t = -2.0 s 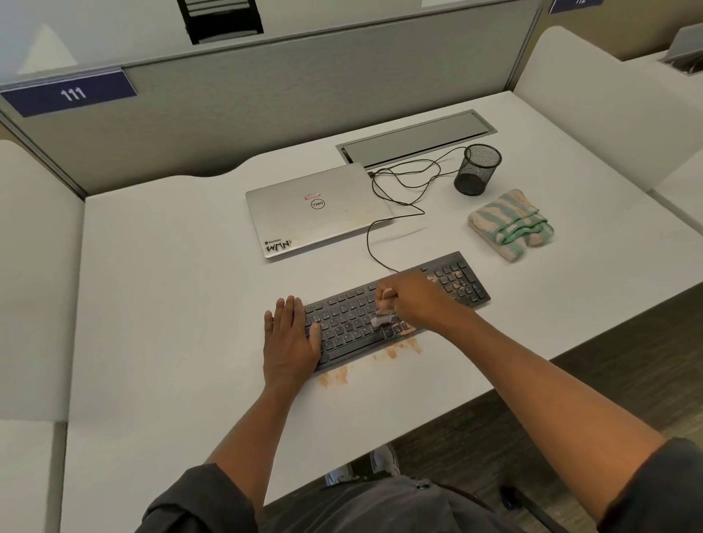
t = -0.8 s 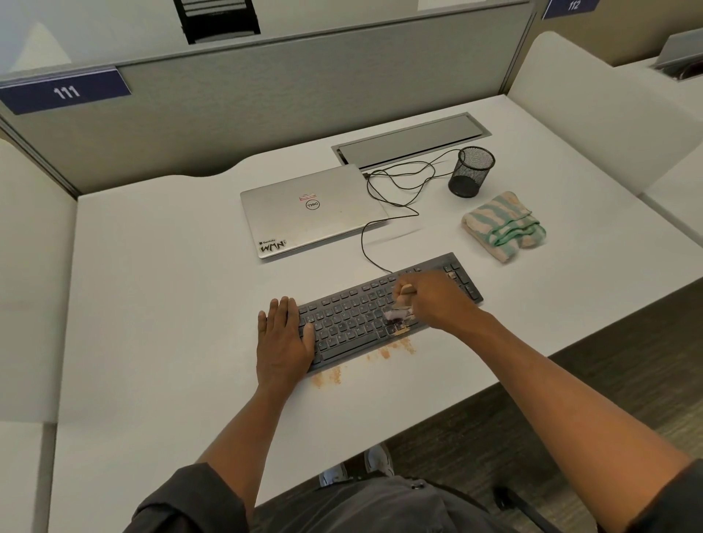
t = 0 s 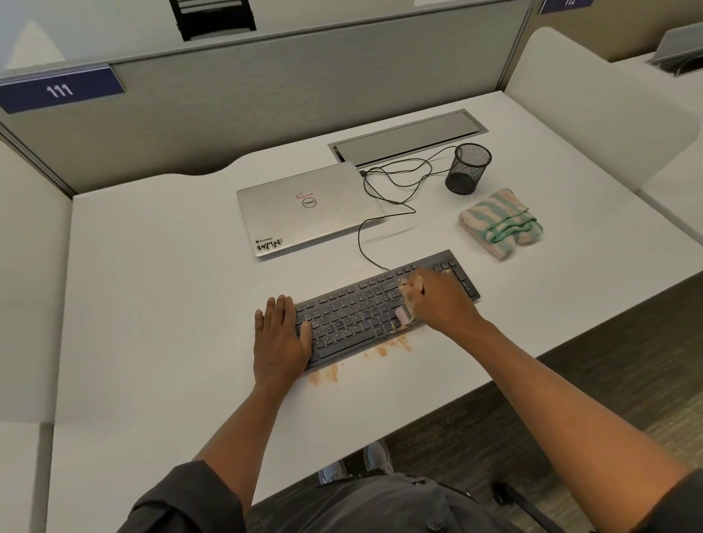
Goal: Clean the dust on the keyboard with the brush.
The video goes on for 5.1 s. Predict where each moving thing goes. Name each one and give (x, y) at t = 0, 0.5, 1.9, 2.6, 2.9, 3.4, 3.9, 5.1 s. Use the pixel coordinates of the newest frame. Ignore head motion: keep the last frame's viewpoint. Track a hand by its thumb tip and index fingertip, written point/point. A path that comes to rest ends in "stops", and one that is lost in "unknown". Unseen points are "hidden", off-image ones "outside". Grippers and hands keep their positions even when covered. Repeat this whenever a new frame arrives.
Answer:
small wooden-handled brush: (409, 304) (398, 304) (377, 300) (386, 330) (379, 311) (393, 311) (399, 308) (425, 303)
right hand: (411, 286)/(413, 296) (401, 287)/(402, 298) (381, 287)/(379, 294) (387, 306)/(395, 318) (379, 295)/(380, 303) (392, 290)/(395, 302) (401, 294)/(401, 299) (429, 285)/(427, 292)

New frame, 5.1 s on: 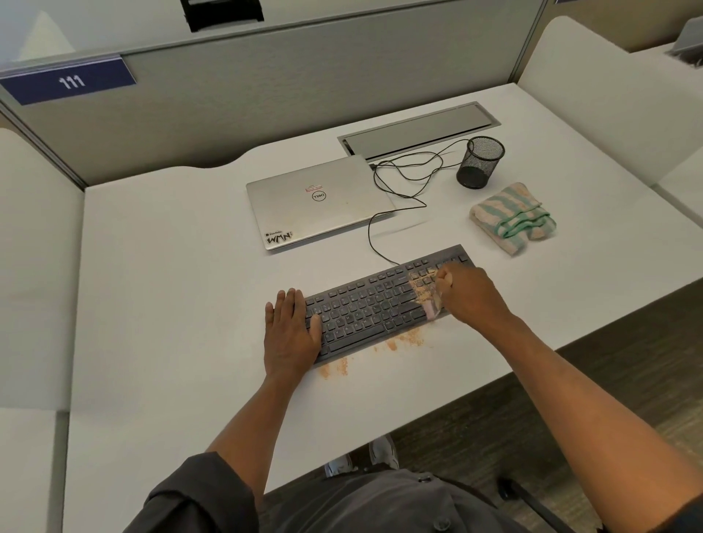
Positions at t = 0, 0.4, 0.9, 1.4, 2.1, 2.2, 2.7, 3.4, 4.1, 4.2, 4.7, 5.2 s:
small wooden-handled brush: (436, 298) (379, 308) (335, 305) (365, 291) (378, 300) (394, 292) (401, 295) (386, 313) (403, 310) (390, 320) (400, 300) (405, 290)
right hand: (441, 279)/(439, 286) (381, 303)/(381, 306) (331, 307)/(334, 307) (361, 289)/(366, 294) (384, 297)/(384, 300) (398, 290)/(397, 294) (401, 293)/(402, 298) (386, 312)/(389, 316) (400, 311)/(403, 315) (390, 319)/(393, 323) (404, 297)/(406, 300) (406, 281)/(407, 288)

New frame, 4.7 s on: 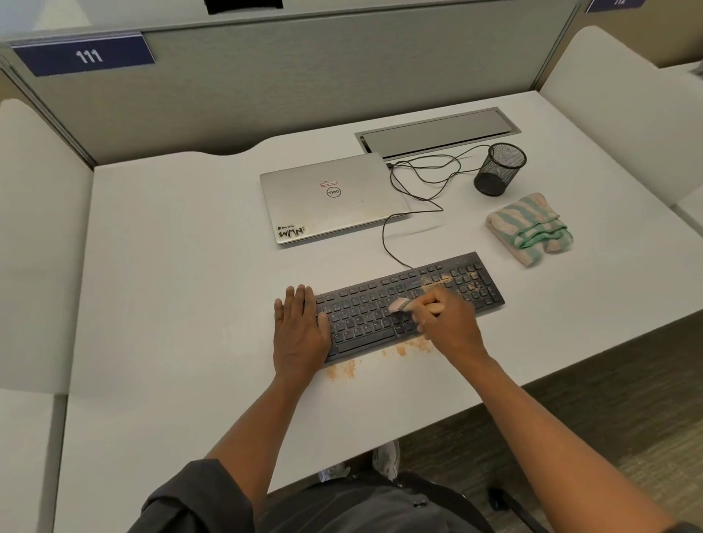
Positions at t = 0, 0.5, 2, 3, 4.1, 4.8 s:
small wooden-handled brush: (414, 306) (420, 295) (410, 295) (407, 296) (407, 291) (389, 306)
right hand: (419, 302)/(421, 306) (422, 286)/(423, 294) (408, 274)/(418, 288) (412, 270)/(411, 281) (411, 270)/(411, 281) (391, 282)/(393, 291)

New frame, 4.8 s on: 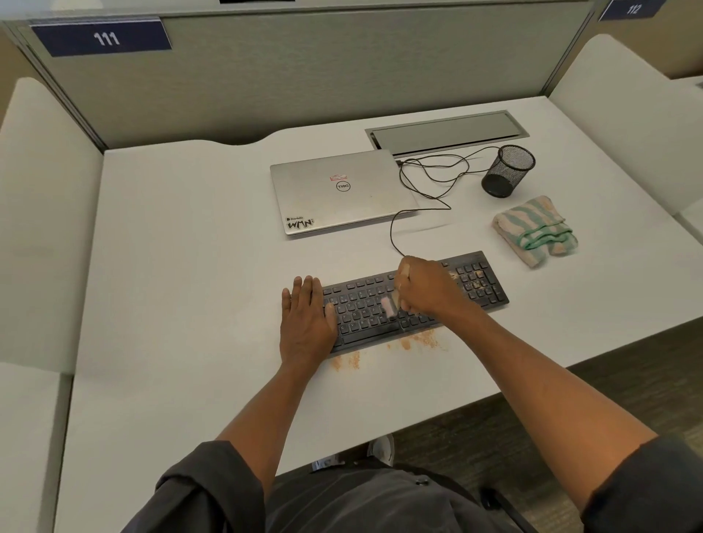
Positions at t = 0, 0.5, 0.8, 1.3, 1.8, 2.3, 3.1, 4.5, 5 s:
small wooden-handled brush: (397, 299) (389, 294) (383, 284) (386, 307) (387, 306) (391, 298) (393, 297) (339, 295) (328, 306)
left hand: (327, 305)/(312, 282) (327, 305)/(312, 281) (327, 305)/(312, 281) (327, 305)/(313, 281) (327, 305)/(312, 282) (327, 305)/(312, 282) (327, 305)/(312, 281) (307, 306)/(295, 283) (312, 341)/(278, 296)
right hand: (400, 276)/(401, 285) (393, 268)/(391, 278) (388, 268)/(388, 276) (388, 274)/(388, 288) (390, 280)/(388, 291) (400, 282)/(396, 291) (397, 278)/(396, 289) (343, 277)/(342, 286) (328, 284)/(332, 295)

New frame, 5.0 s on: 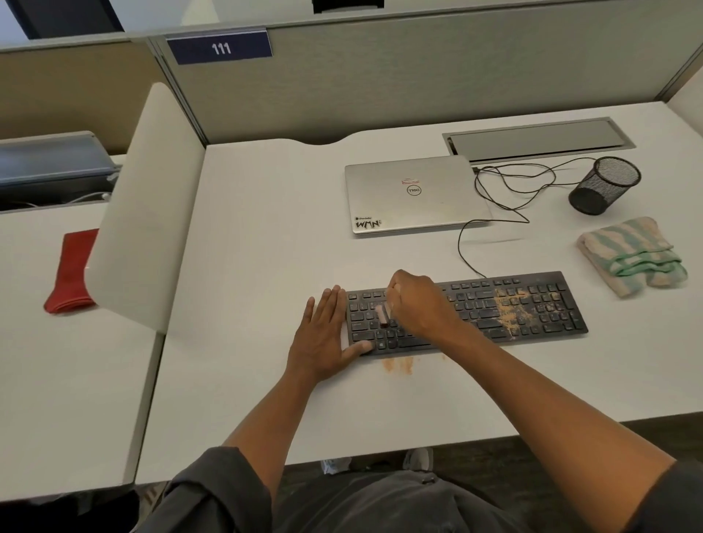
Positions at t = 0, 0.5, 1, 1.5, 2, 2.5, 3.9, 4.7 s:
small wooden-handled brush: (389, 308) (365, 311) (364, 318) (382, 307) (395, 305) (359, 288) (403, 307) (429, 309)
left hand: (369, 339)/(340, 291) (368, 362)/(338, 299) (368, 357)/(338, 299) stops
right hand: (391, 286)/(393, 297) (366, 290)/(369, 300) (369, 296)/(374, 311) (386, 301)/(375, 304) (393, 298)/(389, 302) (371, 284)/(364, 288) (411, 302)/(406, 304) (436, 308)/(426, 310)

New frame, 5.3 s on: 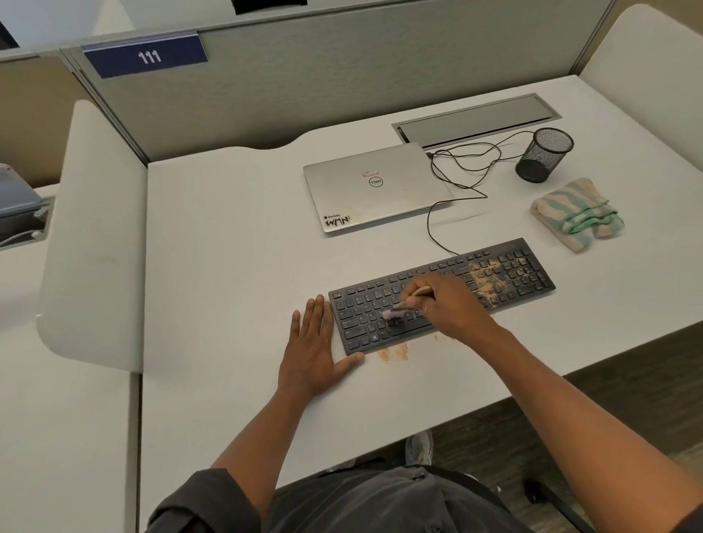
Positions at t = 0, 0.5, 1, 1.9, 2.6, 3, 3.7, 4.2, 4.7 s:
small wooden-handled brush: (405, 304) (424, 304) (426, 299) (399, 316) (397, 318) (395, 303) (413, 276) (421, 268) (441, 273)
left hand: (362, 351)/(325, 300) (362, 350)/(325, 300) (362, 350)/(325, 299) (361, 349)/(325, 299) (363, 348)/(325, 297) (368, 308)/(350, 276) (372, 298)/(352, 272) stops
right hand: (415, 303)/(408, 305) (428, 286)/(425, 293) (431, 274)/(430, 289) (403, 289)/(401, 304) (398, 294)/(402, 307) (399, 288)/(399, 293) (415, 265)/(417, 268) (419, 252)/(422, 253) (436, 259)/(440, 259)

